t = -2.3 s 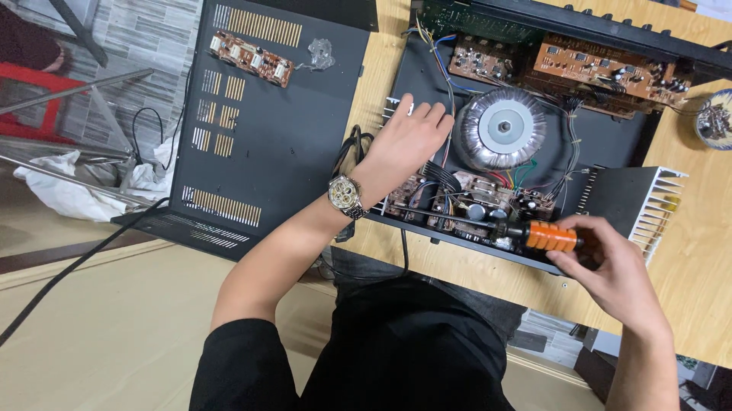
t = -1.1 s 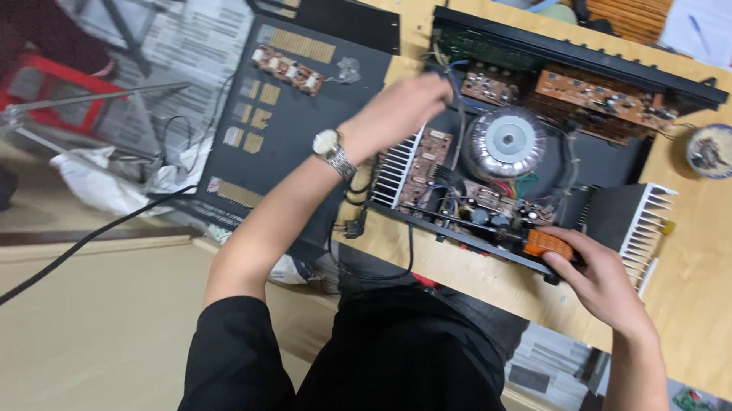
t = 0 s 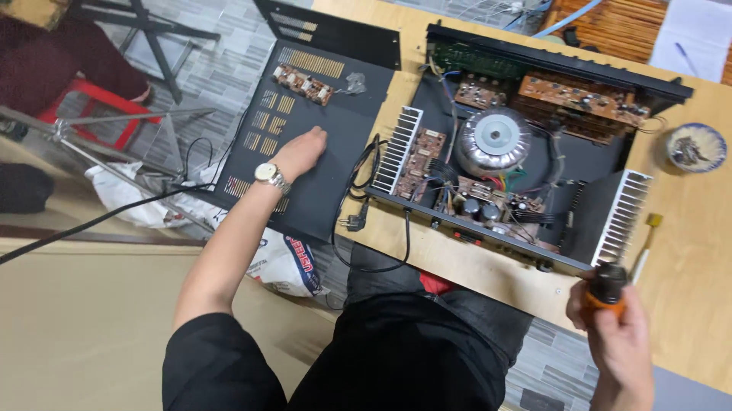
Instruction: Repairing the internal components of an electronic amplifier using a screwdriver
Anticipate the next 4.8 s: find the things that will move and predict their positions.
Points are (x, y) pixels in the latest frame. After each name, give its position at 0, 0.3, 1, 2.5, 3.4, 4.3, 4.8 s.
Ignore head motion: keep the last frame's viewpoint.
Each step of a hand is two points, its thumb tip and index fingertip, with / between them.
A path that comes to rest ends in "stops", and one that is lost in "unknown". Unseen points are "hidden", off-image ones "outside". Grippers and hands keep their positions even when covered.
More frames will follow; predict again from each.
orange and black screwdriver: (610, 280) (548, 285) (446, 253) (496, 244) (527, 166) (527, 158) (522, 157)
left hand: (307, 150)/(317, 150) (360, 162)/(361, 159) (304, 172)/(305, 169) (391, 180)/(397, 178) (454, 103)/(441, 126) (449, 97)/(439, 120) (452, 97)/(439, 121)
right hand: (604, 313)/(587, 280) (547, 314)/(556, 284) (448, 276)/(455, 248) (495, 258)/(501, 237) (529, 178)/(537, 158) (528, 168)/(535, 150) (527, 167)/(533, 150)

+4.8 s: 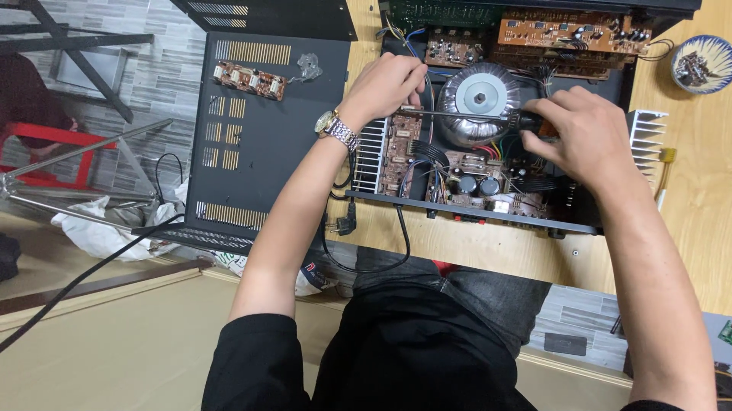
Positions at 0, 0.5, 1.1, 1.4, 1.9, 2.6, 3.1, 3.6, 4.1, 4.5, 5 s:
orange and black screwdriver: (517, 119) (517, 120) (517, 128) (513, 139) (503, 157) (514, 148) (518, 126) (518, 134) (517, 139) (516, 142) (513, 151)
left hand: (425, 65)/(416, 96) (425, 63)/(420, 91) (427, 63)/(422, 90) (426, 64)/(420, 92) (426, 66)/(419, 92) (412, 96)/(428, 101) (412, 100)/(427, 101) (415, 104)/(427, 100) (414, 103)/(427, 100) (422, 108)/(428, 100) (417, 115)/(419, 102)
right hand: (526, 129)/(529, 108) (525, 131)/(530, 109) (519, 140)/(530, 115) (515, 150)/(533, 130) (503, 164)/(523, 154) (509, 156)/(527, 140) (513, 138)/(524, 117) (514, 145)/(525, 126) (513, 148)/(526, 131) (510, 151)/(523, 135) (509, 160)/(520, 146)

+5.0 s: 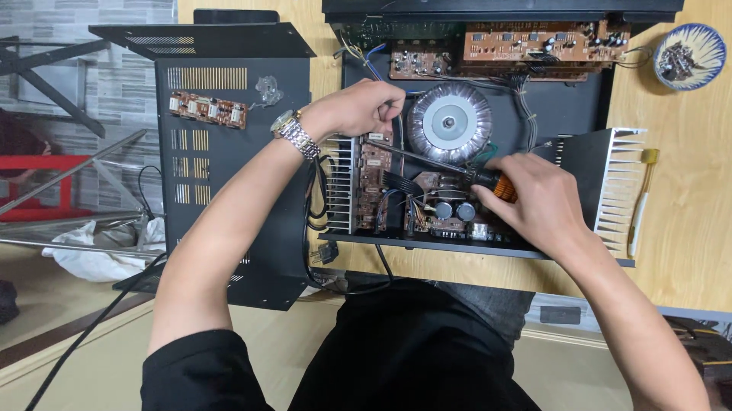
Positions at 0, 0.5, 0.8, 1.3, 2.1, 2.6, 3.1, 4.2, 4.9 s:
orange and black screwdriver: (483, 177) (486, 161) (486, 126) (477, 134) (497, 139) (502, 135) (501, 136) (503, 146) (504, 149)
left hand: (384, 135)/(384, 124) (383, 133)/(383, 124) (375, 121)/(392, 126) (481, 158)/(504, 136) (472, 138)/(498, 132) (464, 141)/(500, 128) (467, 139)/(500, 128) (498, 137)/(513, 131) (511, 139)/(517, 137)
right hand: (479, 187)/(489, 172) (483, 174)/(493, 155) (486, 137)/(494, 109) (504, 134)/(504, 116) (516, 150)/(540, 118) (525, 150)/(545, 119) (535, 135)/(543, 127) (519, 151)/(546, 156) (512, 161)/(544, 145)

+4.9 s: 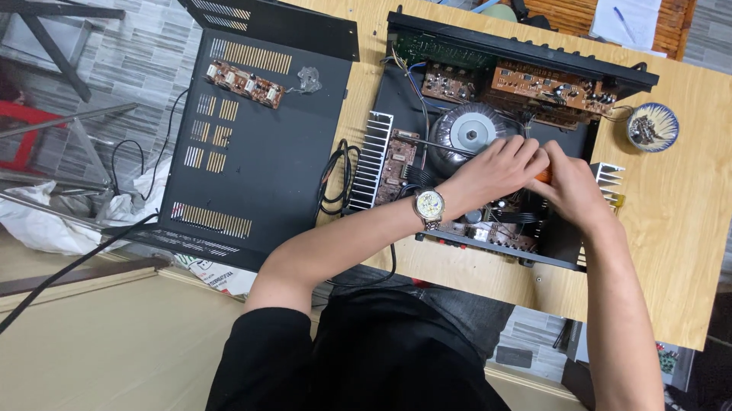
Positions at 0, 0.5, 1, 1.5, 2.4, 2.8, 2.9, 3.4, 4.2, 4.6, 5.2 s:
orange and black screwdriver: (517, 166) (523, 159) (519, 156) (518, 156) (520, 158) (517, 158) (522, 155) (522, 148) (521, 149) (521, 153) (516, 157)
left hand: (528, 155)/(534, 153) (526, 155)/(525, 150) (516, 152)/(515, 154) (511, 150)/(513, 153) (520, 148)/(532, 144) (521, 147)/(527, 143) (518, 150)/(528, 140) (514, 146)/(533, 138) (516, 149)/(539, 140) (519, 150)/(542, 140) (521, 150)/(535, 143)
right hand: (519, 179)/(547, 170) (525, 173)/(541, 154) (527, 171)/(543, 155) (528, 170)/(544, 152) (534, 160)/(547, 153) (541, 156)/(544, 154) (532, 165)/(549, 146) (533, 168)/(556, 142) (528, 168)/(549, 142) (531, 169)/(550, 145) (533, 165)/(545, 164)

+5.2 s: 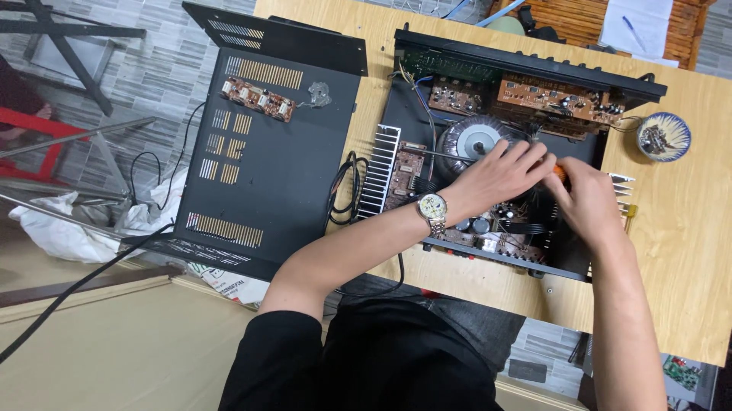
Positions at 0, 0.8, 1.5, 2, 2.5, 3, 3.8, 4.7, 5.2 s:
orange and black screwdriver: (526, 167) (527, 168) (532, 166) (531, 159) (528, 166) (531, 162) (529, 164) (534, 162) (509, 164)
left hand: (531, 160)/(545, 153) (531, 160)/(553, 154) (539, 159)/(562, 152) (531, 164)/(557, 151) (541, 161)/(567, 151) (532, 161)/(559, 150) (537, 166)/(569, 155) (546, 168)/(562, 159) (268, 161)/(256, 157)
right hand: (544, 175)/(556, 174) (535, 181)/(556, 163) (551, 168)/(553, 163) (539, 178)/(562, 152) (554, 172)/(562, 176) (543, 177)/(560, 154) (547, 178)/(558, 160) (538, 178)/(550, 151) (525, 187)/(533, 153)

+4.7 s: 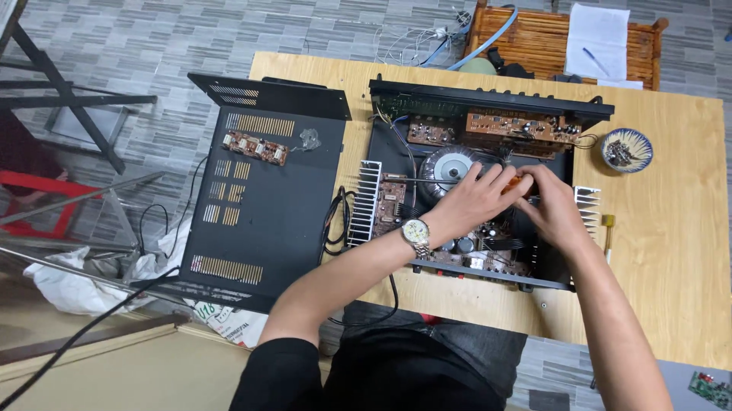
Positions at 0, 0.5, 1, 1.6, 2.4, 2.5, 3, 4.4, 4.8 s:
orange and black screwdriver: (501, 184) (482, 188) (515, 200) (498, 222) (486, 241) (488, 240) (495, 246) (490, 237) (493, 239)
left hand: (510, 188)/(522, 178) (263, 204)/(252, 201) (254, 225)/(240, 219) (328, 183)/(325, 171) (385, 186)/(387, 181) (386, 187)/(387, 180) (380, 195)/(381, 193) (386, 189)/(390, 182) (390, 188)/(392, 183)
right hand: (510, 198)/(516, 172) (500, 207)/(501, 176) (521, 216)/(523, 191) (498, 239)/(503, 214) (489, 255)/(486, 228) (488, 255)/(488, 229) (495, 261)/(496, 232) (490, 251)/(491, 227) (491, 253)/(492, 228)

